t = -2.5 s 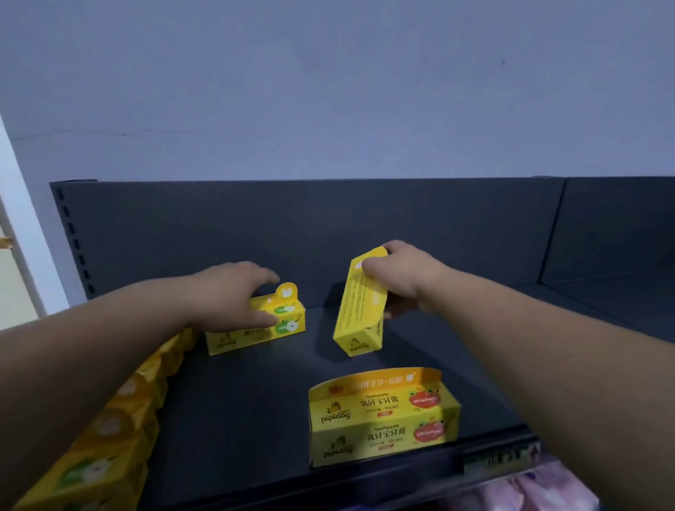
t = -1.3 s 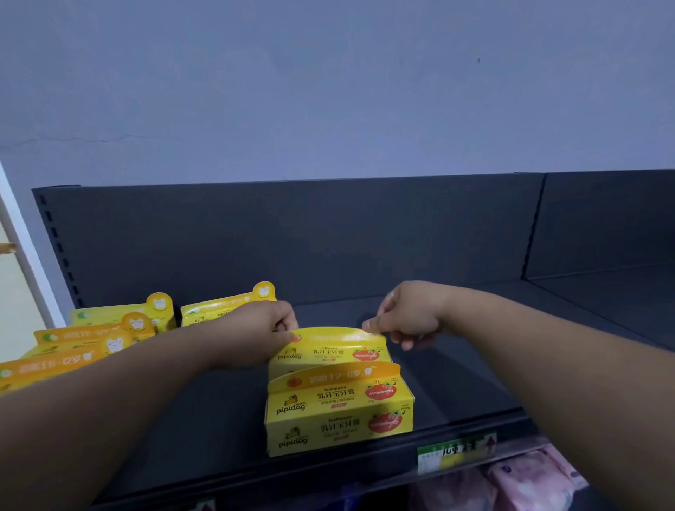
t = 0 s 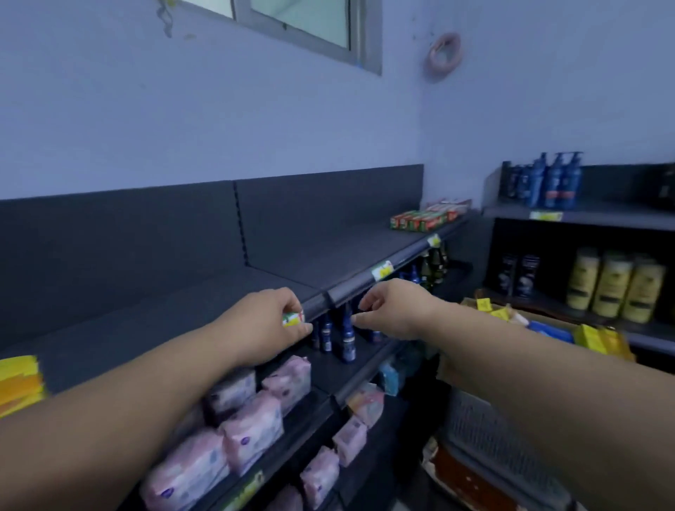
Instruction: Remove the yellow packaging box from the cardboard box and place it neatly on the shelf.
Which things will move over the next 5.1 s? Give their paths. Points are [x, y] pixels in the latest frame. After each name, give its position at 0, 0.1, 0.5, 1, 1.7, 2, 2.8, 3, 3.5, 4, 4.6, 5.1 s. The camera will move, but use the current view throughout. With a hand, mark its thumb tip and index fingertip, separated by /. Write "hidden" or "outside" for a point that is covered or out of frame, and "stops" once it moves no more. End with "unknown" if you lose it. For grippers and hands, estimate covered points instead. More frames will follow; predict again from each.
yellow toothpaste box with green apple print: hidden hidden [599, 339] [599, 339] [599, 339] [599, 339] [592, 334] [575, 313] [456, 283] [200, 359] outside outside
yellow toothpaste box with green apple print: hidden hidden [622, 343] [622, 343] [622, 343] [622, 343] [619, 329] [588, 300] [459, 268] [223, 296] outside outside
left hand: [313, 323]/[300, 311] [375, 327]/[360, 310] [532, 347]/[509, 308] [546, 335]/[535, 307] [575, 326]/[570, 308] [600, 333]/[585, 316] [594, 323]/[573, 299] [572, 304]/[563, 278] [451, 278]/[438, 255] [175, 346]/[148, 336] outside outside
right hand: [347, 317]/[360, 311] [411, 323]/[420, 309] [604, 368]/[621, 329] [624, 372]/[649, 342] [627, 351]/[649, 347] [631, 343]/[645, 348] [616, 330]/[625, 337] [593, 305]/[601, 313] [472, 260]/[473, 265] [248, 269]/[248, 275] [7, 261]/[3, 271] outside

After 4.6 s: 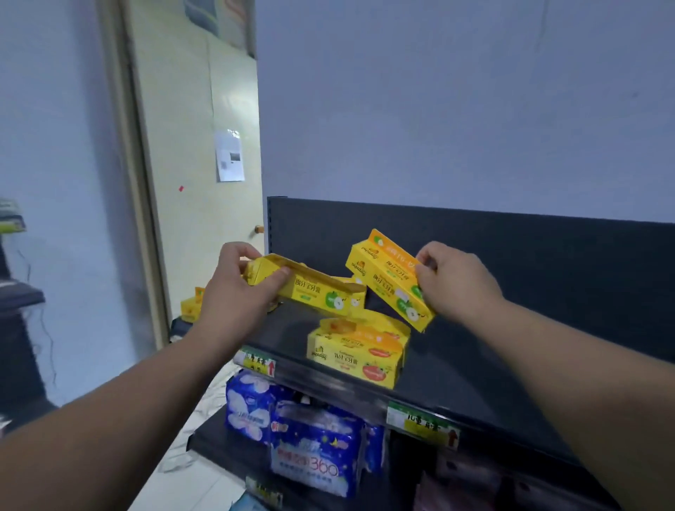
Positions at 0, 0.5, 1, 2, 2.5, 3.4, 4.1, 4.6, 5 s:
yellow toothpaste box with green apple print: [391, 280] [393, 273] [383, 271] [308, 301] [306, 300] hidden hidden hidden hidden
left hand: [285, 265]/[263, 256] [299, 255]/[280, 254] [311, 269]/[309, 267] [293, 254]/[301, 252] [324, 271]/[328, 262] unknown
right hand: [422, 259]/[417, 265] [415, 255]/[411, 258] [398, 256]/[396, 261] [318, 284]/[316, 288] [348, 283]/[354, 269] unknown

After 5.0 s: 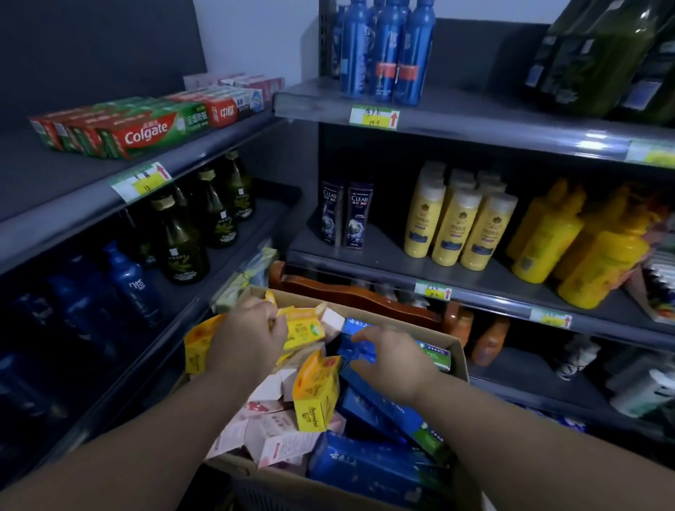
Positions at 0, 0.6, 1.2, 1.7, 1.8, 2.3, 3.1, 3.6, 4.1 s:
yellow toothpaste box with green apple print: [295, 328] [319, 285] [352, 308] [353, 281] [341, 272] outside hidden hidden hidden
yellow toothpaste box with green apple print: hidden [267, 320] [277, 327] [276, 313] [257, 304] outside hidden hidden hidden
left hand: [279, 313]/[270, 335] [245, 267]/[261, 268] [270, 299]/[256, 304] [233, 302]/[238, 320] [207, 295]/[216, 310] unknown
right hand: [353, 358]/[351, 334] [348, 267]/[350, 274] [379, 289]/[380, 294] [381, 266]/[383, 280] [370, 253]/[371, 265] outside/[27, 268] unknown

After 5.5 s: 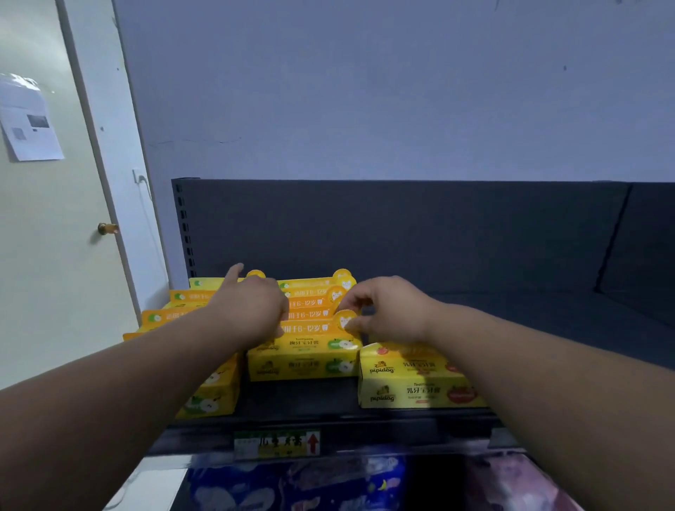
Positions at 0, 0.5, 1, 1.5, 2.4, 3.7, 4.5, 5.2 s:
yellow toothpaste box with green apple print: [304, 351] hidden hidden hidden hidden hidden hidden [336, 350]
yellow toothpaste box with red fruit print: outside outside outside outside outside outside outside [644, 399]
yellow toothpaste box with red fruit print: outside outside outside outside outside outside outside [566, 446]
left hand: [286, 326]/[285, 318] [437, 327]/[430, 287] outside unknown
right hand: [346, 323]/[338, 311] [475, 332]/[463, 293] outside unknown

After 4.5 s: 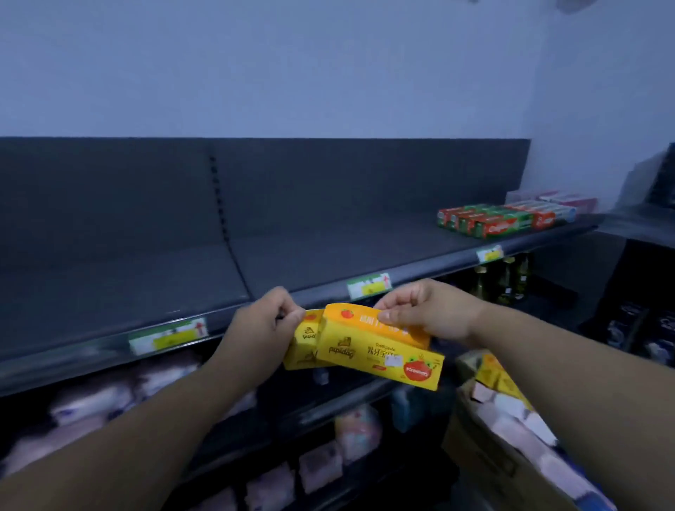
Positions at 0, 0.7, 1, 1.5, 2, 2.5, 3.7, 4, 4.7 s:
yellow toothpaste box with red fruit print: [380, 349] outside outside outside outside stops
yellow toothpaste box with red fruit print: [306, 340] outside outside outside outside outside hidden hidden hidden
left hand: [300, 308]/[293, 320] outside outside outside outside outside [373, 414]/[376, 354] [481, 444]/[478, 388] [493, 353]/[493, 344]
right hand: [379, 318]/[373, 318] outside outside outside outside outside [429, 467]/[456, 407] outside/[605, 480] [540, 400]/[550, 384]

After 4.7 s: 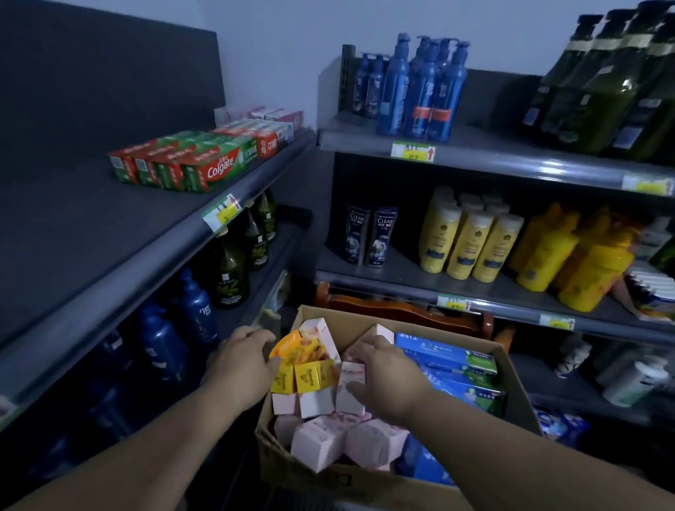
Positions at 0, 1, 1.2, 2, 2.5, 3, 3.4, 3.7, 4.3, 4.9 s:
yellow toothpaste box with red fruit print: [285, 366] [283, 346] [276, 346] [260, 348] [262, 398] hidden hidden hidden hidden hidden
yellow toothpaste box with red fruit print: [314, 370] [312, 373] [315, 373] [313, 356] [341, 370] outside hidden hidden hidden hidden
left hand: [281, 353]/[275, 336] [267, 328]/[270, 337] [258, 326]/[262, 333] [231, 327]/[237, 332] [191, 381]/[206, 386] unknown
right hand: [347, 382]/[346, 351] [323, 376]/[304, 356] [327, 370]/[307, 333] [324, 336]/[316, 338] [327, 329]/[326, 337] unknown

